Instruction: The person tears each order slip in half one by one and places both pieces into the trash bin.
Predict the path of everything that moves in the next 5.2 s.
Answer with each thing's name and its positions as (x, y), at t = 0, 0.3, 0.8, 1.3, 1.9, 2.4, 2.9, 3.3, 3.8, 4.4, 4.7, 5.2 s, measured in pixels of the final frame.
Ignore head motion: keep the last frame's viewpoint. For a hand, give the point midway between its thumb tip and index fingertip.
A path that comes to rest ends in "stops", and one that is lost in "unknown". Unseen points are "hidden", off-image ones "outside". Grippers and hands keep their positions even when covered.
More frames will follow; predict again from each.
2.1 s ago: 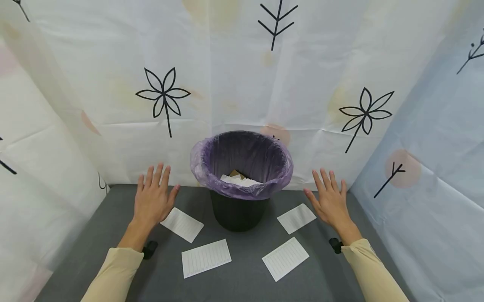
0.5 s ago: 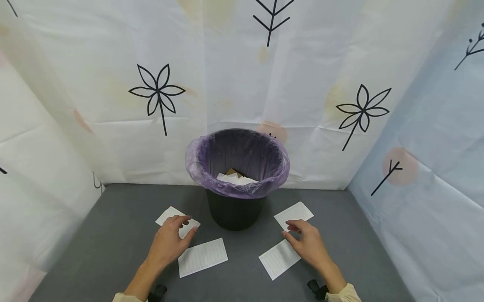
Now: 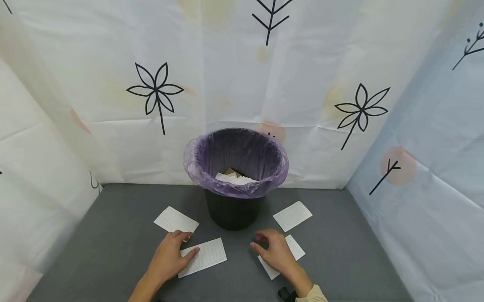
white lined order slip: (203, 257) (203, 257) (202, 256) (200, 256) (200, 258) (203, 259) (215, 259) (229, 257) (238, 259) (238, 260) (239, 262) (236, 259)
left hand: (193, 244) (190, 251) (189, 254) (189, 256) (190, 259) (191, 253) (201, 251) (215, 252) (228, 251) (235, 252) stops
right hand: (252, 241) (235, 243) (212, 245) (208, 249) (206, 249) (210, 248) (223, 249) (237, 247) stops

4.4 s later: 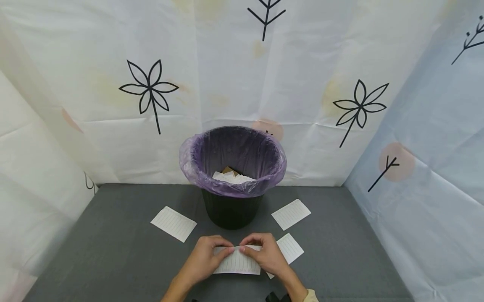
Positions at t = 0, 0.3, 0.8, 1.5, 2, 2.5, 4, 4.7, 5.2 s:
white lined order slip: (237, 261) (237, 262) (234, 260) (231, 256) (230, 249) (220, 243) (178, 210) (174, 175) (184, 151)
half piece of white lined slip: hidden hidden hidden hidden hidden (246, 242) (283, 212) (301, 181) (298, 154)
left hand: (233, 252) (233, 251) (233, 250) (230, 242) (226, 238) (221, 233) (174, 193) (168, 156) (179, 129)
right hand: (238, 250) (238, 250) (237, 249) (239, 247) (244, 241) (251, 237) (290, 202) (308, 169) (306, 137)

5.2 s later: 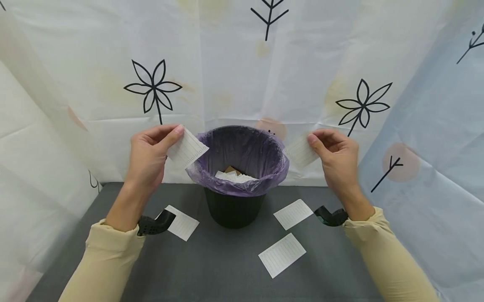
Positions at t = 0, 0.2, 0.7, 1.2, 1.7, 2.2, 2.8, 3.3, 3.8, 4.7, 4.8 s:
white lined order slip: (188, 149) (196, 142) (217, 133) (227, 135) (230, 125) (231, 125) hidden hidden hidden hidden hidden
half piece of white lined slip: (301, 153) (294, 140) (268, 130) (257, 131) (255, 128) (255, 129) hidden hidden hidden hidden hidden
left hand: (182, 128) (193, 121) (215, 114) (227, 116) (229, 107) (234, 108) (234, 115) (232, 128) (233, 153) (250, 205) (252, 210)
right hand: (309, 136) (302, 124) (271, 113) (253, 113) (247, 110) (245, 113) (247, 117) (258, 130) (270, 153) (276, 191) (276, 195)

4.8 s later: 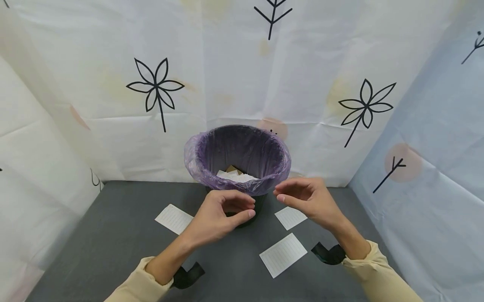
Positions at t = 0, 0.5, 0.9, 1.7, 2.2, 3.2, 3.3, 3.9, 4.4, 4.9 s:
left hand: (253, 209) (264, 233) (268, 245) (272, 254) (270, 253) (273, 259) (274, 260) (275, 262) (273, 259) (271, 244)
right hand: (278, 195) (281, 214) (283, 224) (287, 237) (290, 240) (287, 244) (287, 245) (289, 247) (290, 244) (288, 241)

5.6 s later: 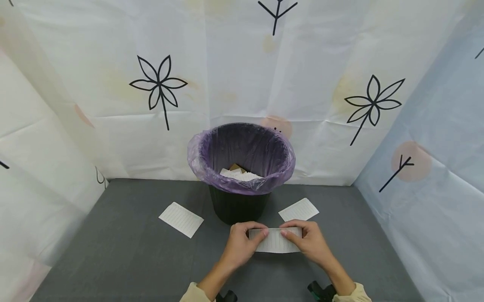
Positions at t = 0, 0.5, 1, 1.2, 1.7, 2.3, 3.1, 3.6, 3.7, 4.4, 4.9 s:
white lined order slip: (275, 241) (267, 240) (261, 238) (259, 237) (253, 234) (247, 228) (243, 227) (234, 222) (233, 221) (220, 216) (215, 205)
half piece of white lined slip: hidden hidden hidden hidden hidden hidden hidden hidden hidden (269, 219) (280, 199)
left hand: (269, 232) (264, 232) (257, 229) (255, 227) (250, 224) (246, 217) (243, 212) (236, 205) (234, 204) (221, 199) (218, 187)
right hand: (280, 232) (270, 233) (262, 229) (259, 229) (252, 225) (248, 219) (251, 217) (257, 216) (258, 216) (270, 208) (281, 186)

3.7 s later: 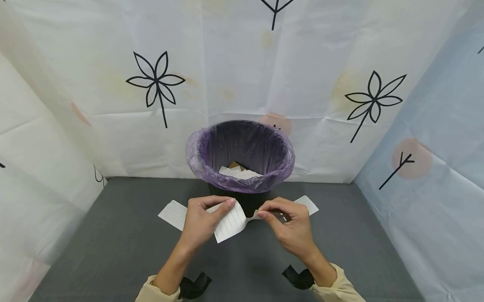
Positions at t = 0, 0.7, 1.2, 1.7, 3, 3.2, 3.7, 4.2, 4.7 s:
white lined order slip: (232, 221) (219, 215) (213, 204) (208, 170) (227, 115) (227, 113) (237, 120) (233, 129) hidden
half piece of white lined slip: hidden (268, 218) (279, 198) (285, 169) (267, 122) (265, 121) (262, 123) (259, 129) hidden
left hand: (233, 203) (220, 197) (217, 186) (214, 151) (235, 96) (236, 93) (242, 102) (240, 113) (239, 116)
right hand: (257, 215) (269, 207) (281, 184) (286, 154) (260, 104) (258, 103) (253, 108) (250, 115) (251, 115)

